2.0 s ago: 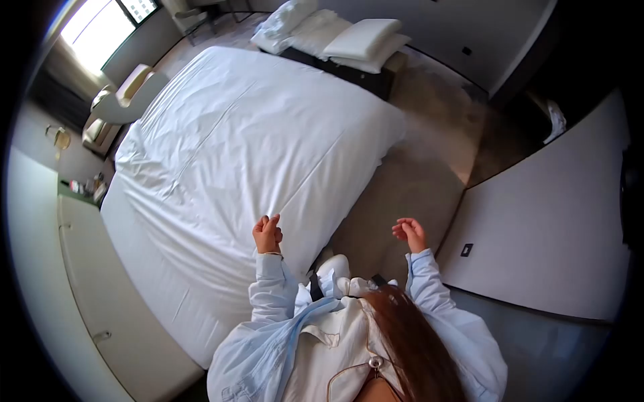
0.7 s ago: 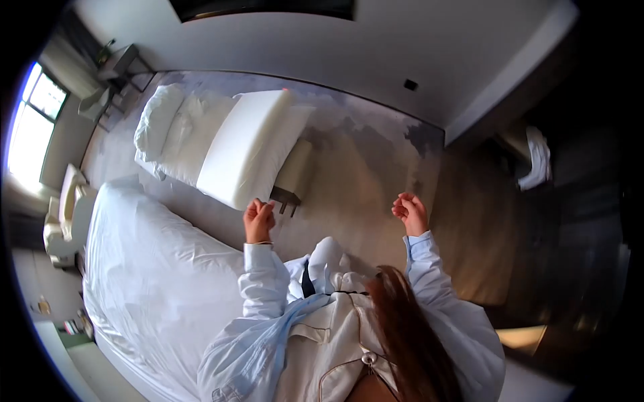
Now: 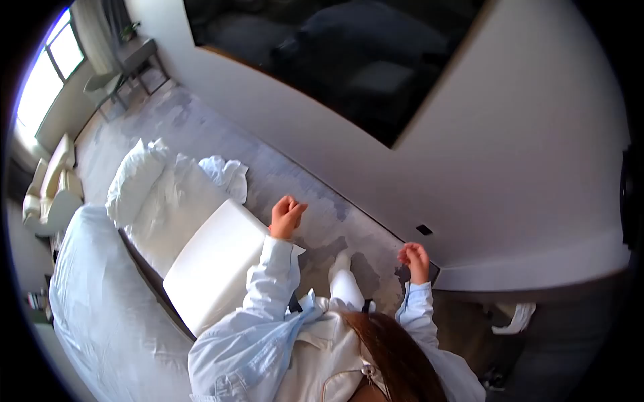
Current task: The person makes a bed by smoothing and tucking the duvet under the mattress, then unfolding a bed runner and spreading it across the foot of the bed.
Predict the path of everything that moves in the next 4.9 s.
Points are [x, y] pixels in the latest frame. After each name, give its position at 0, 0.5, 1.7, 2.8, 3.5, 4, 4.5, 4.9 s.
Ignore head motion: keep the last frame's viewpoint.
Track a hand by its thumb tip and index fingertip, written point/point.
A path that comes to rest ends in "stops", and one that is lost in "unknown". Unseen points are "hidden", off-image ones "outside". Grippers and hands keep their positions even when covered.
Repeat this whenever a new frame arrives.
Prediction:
white duvet: [109, 312] [109, 312] [109, 312] [109, 312] [109, 312] [109, 312] [58, 311] [50, 306]
left hand: [300, 205]/[285, 212] [237, 152]/[231, 165] [132, 92]/[132, 94] [71, 148]/[72, 147] [41, 210]/[41, 211] [44, 263]/[46, 266] [49, 285]/[53, 286] [37, 279]/[40, 281]
right hand: [409, 249]/[406, 247] [327, 119]/[324, 119] [156, 58]/[154, 60] [75, 123]/[74, 124] [48, 186]/[48, 187] [34, 249]/[34, 250] [46, 274]/[47, 275] [48, 287]/[49, 288]

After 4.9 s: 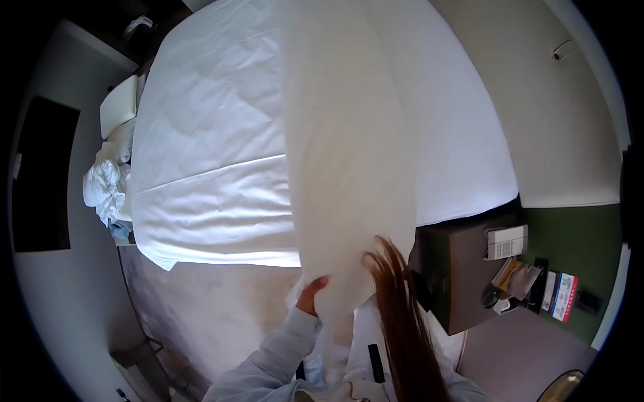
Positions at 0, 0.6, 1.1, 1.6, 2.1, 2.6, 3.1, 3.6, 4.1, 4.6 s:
white duvet: [267, 131] [278, 152] [289, 144] [297, 152] [317, 170] [295, 158] [290, 192] [280, 172] [267, 181] [263, 162]
left hand: [323, 280]/[336, 270] [326, 271]/[318, 265] [355, 318]/[360, 302] [383, 315]/[373, 301] [395, 310]/[387, 300] [352, 309]/[342, 302] [336, 312]/[333, 311] [325, 327]/[322, 321] [308, 352]/[307, 348] [308, 339]/[307, 336]
right hand: [380, 262]/[378, 257] [401, 283]/[404, 274] [410, 273]/[398, 258] [412, 317]/[418, 299] [416, 298]/[411, 292] [419, 307]/[413, 305] [413, 316]/[412, 316] [435, 300]/[424, 295] [442, 316]/[434, 311] [435, 326]/[427, 321]

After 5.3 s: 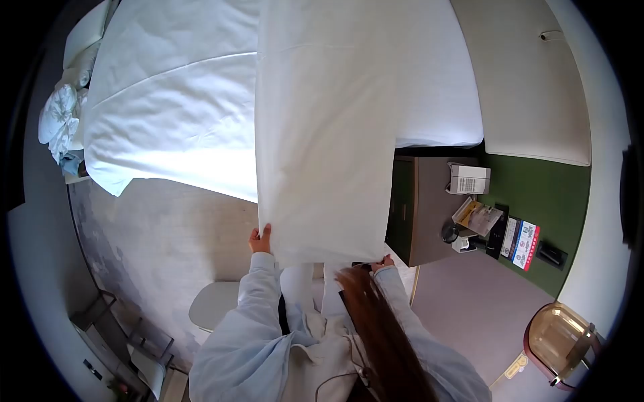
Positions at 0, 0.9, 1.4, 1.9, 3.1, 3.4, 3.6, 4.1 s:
white duvet: [252, 70] [251, 99] [265, 99] [279, 103] [221, 43] stops
left hand: [268, 225]/[265, 230] [272, 173]/[265, 166] [323, 197]/[327, 189] [270, 169]/[264, 169] [258, 190]/[255, 193] [257, 198]/[257, 193] [230, 230]/[239, 227] [121, 315]/[119, 310]
right hand: [386, 251]/[379, 249] [364, 170]/[372, 161] [360, 205]/[361, 200] [392, 171]/[392, 165] [329, 208]/[332, 207] [333, 191]/[338, 186] [316, 174]/[326, 170] [121, 203]/[125, 195]

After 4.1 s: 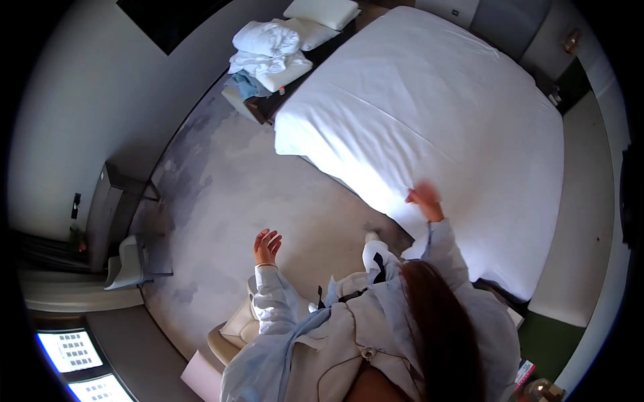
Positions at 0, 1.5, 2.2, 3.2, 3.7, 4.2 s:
white duvet: [408, 121] [408, 121] [349, 155] [368, 131] [440, 100] [440, 100]
left hand: [268, 236]/[267, 231] [243, 151]/[246, 153] [274, 145]/[274, 152] [271, 147]/[272, 149] [253, 137]/[260, 134] [218, 75]/[224, 71]
right hand: [410, 192]/[414, 191] [299, 166]/[299, 168] [339, 179]/[340, 178] [365, 188]/[367, 192] [276, 121]/[276, 123] [238, 66]/[238, 67]

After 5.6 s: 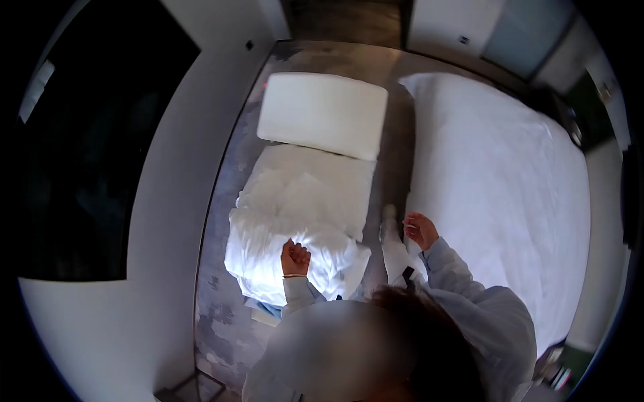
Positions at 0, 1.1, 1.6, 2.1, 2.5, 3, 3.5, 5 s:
white duvet: [488, 186] [488, 186] [488, 186] [488, 186] [488, 186] [488, 186] [488, 186] [575, 125]
left hand: [291, 238]/[291, 253] [359, 34]/[359, 37] outside outside [482, 7]/[482, 7] [508, 28]/[509, 29] [550, 64]/[551, 64] [563, 119]/[561, 121]
right hand: [413, 216]/[409, 215] [460, 60]/[458, 62] [450, 6]/[449, 6] [476, 41]/[478, 44] [486, 49]/[488, 52] [524, 57]/[526, 59] [531, 77]/[532, 83] [545, 102]/[545, 103]

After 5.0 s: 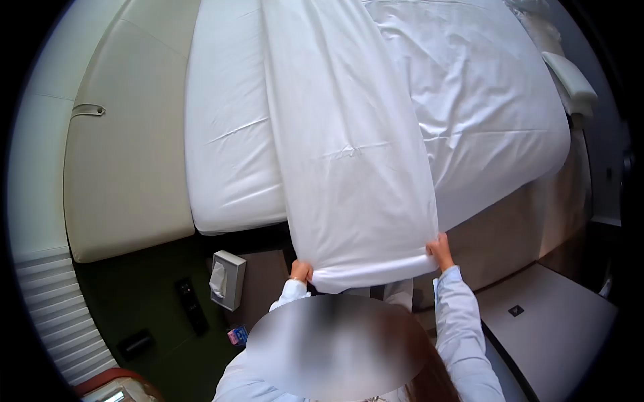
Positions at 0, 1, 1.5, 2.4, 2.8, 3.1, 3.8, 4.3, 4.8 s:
white duvet: [418, 106] [441, 149] [466, 138] [497, 138] [470, 133] [468, 141] [406, 131] [410, 113] [415, 91]
left hand: [309, 268]/[312, 264] [390, 245]/[394, 239] [460, 168]/[461, 152] [462, 173]/[462, 150] [462, 166]/[460, 151] [462, 165]/[460, 155] [338, 249]/[337, 246] [318, 254]/[318, 251] [313, 261]/[312, 260]
right hand: [429, 242]/[428, 241] [448, 200]/[436, 194] [461, 220]/[453, 217] [494, 218]/[482, 214] [437, 210]/[433, 210] [427, 232]/[426, 229] [415, 226]/[415, 225] [427, 228]/[427, 217] [423, 230]/[423, 226]

